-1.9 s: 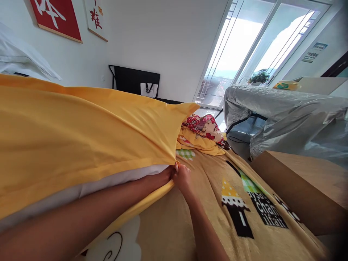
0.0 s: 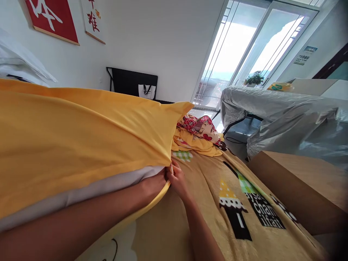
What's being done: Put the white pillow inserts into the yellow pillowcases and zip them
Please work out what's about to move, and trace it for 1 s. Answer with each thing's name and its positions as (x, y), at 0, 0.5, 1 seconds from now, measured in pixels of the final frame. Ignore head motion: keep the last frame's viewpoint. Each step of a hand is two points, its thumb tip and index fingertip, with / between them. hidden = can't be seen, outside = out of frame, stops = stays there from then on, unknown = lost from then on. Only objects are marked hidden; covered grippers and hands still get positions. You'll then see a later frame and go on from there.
yellow pillowcase: (87, 138) (85, 139) (90, 156)
right hand: (168, 171)/(163, 173) (170, 170)/(170, 163) (173, 170)/(173, 168)

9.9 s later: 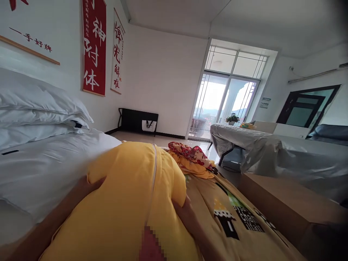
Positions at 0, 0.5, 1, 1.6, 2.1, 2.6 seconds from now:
yellow pillowcase: (133, 203) (150, 192) (153, 215) (145, 221) (148, 224) (146, 209)
left hand: (113, 176)/(107, 176) (119, 150)/(116, 153) (142, 172)/(140, 171) (111, 200)/(113, 193) (125, 198)/(122, 204) (126, 152)/(119, 165)

